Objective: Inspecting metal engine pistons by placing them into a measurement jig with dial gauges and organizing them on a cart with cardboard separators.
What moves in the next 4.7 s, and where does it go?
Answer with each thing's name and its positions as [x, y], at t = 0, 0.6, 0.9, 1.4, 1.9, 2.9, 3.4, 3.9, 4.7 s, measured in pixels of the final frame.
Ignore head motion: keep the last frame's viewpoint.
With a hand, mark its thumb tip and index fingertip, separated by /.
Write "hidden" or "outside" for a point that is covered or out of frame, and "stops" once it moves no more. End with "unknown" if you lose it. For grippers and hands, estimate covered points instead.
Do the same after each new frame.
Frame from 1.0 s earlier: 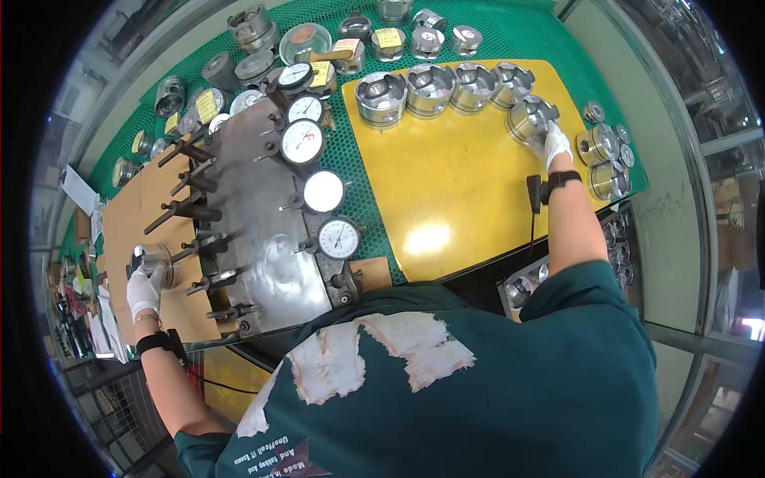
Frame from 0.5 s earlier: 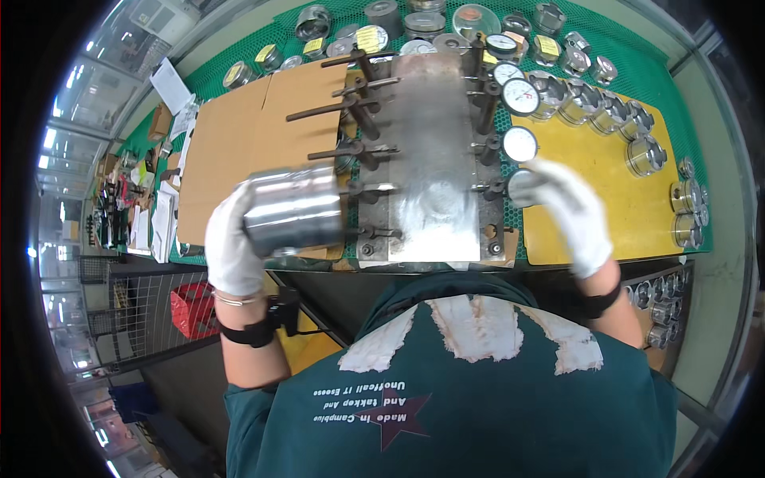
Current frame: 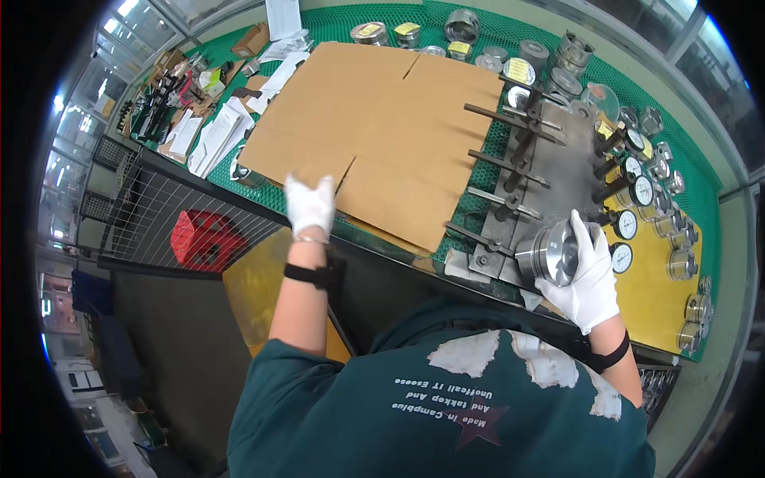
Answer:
silver metal piston: [547, 253] [556, 241] [561, 243] [561, 243] [561, 243] [561, 243] [561, 243] [561, 243] [570, 241]
brown cardboard sheet: [371, 131] [350, 128] [234, 227] [281, 422] [336, 425] [380, 372] [388, 287] hidden hidden
left hand: [322, 178]/[294, 174] [277, 156]/[281, 155] [197, 321]/[174, 308] outside/[301, 474] [318, 442]/[329, 428] [364, 420]/[366, 402] [364, 306]/[368, 299] [385, 239]/[382, 228] [525, 281]/[565, 228]
right hand: [545, 284]/[578, 211] [534, 278]/[563, 232] [465, 265]/[426, 264] [356, 399]/[343, 388] [379, 410]/[374, 405] [454, 355]/[448, 338] [500, 315]/[505, 303] [554, 375]/[556, 371] [589, 300]/[581, 279]

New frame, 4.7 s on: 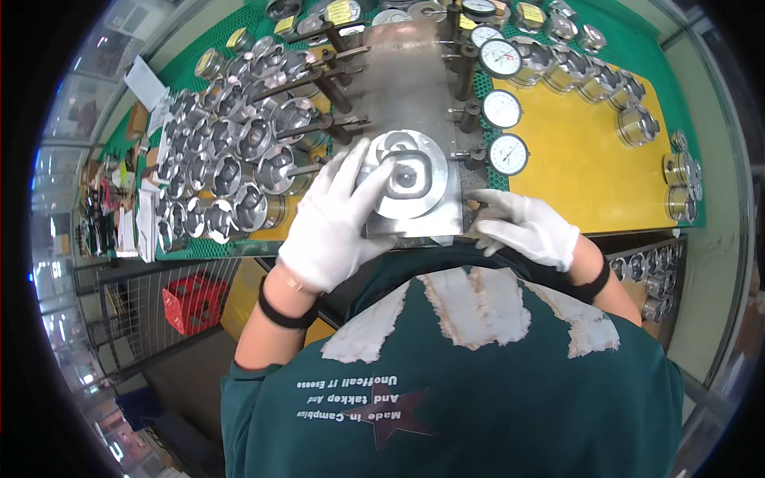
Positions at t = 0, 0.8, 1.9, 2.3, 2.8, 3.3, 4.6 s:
silver metal piston: [404, 174] [412, 151] [626, 159] [642, 171] [638, 169] [627, 163] [627, 163]
silver metal piston: [257, 208] [257, 208] [260, 211] [261, 212] [260, 241] [380, 202] [411, 149]
left hand: [382, 238]/[388, 164] [415, 192]/[407, 141] [277, 154]/[250, 124] [267, 214]/[253, 202] [245, 214]/[248, 227] [358, 230]/[360, 205] [407, 186]/[401, 139]
right hand: [483, 227]/[474, 200] [434, 217]/[456, 173] [638, 176]/[624, 173] [646, 173]/[642, 183] [643, 154]/[647, 140] [398, 250]/[410, 138] [434, 218]/[454, 173]

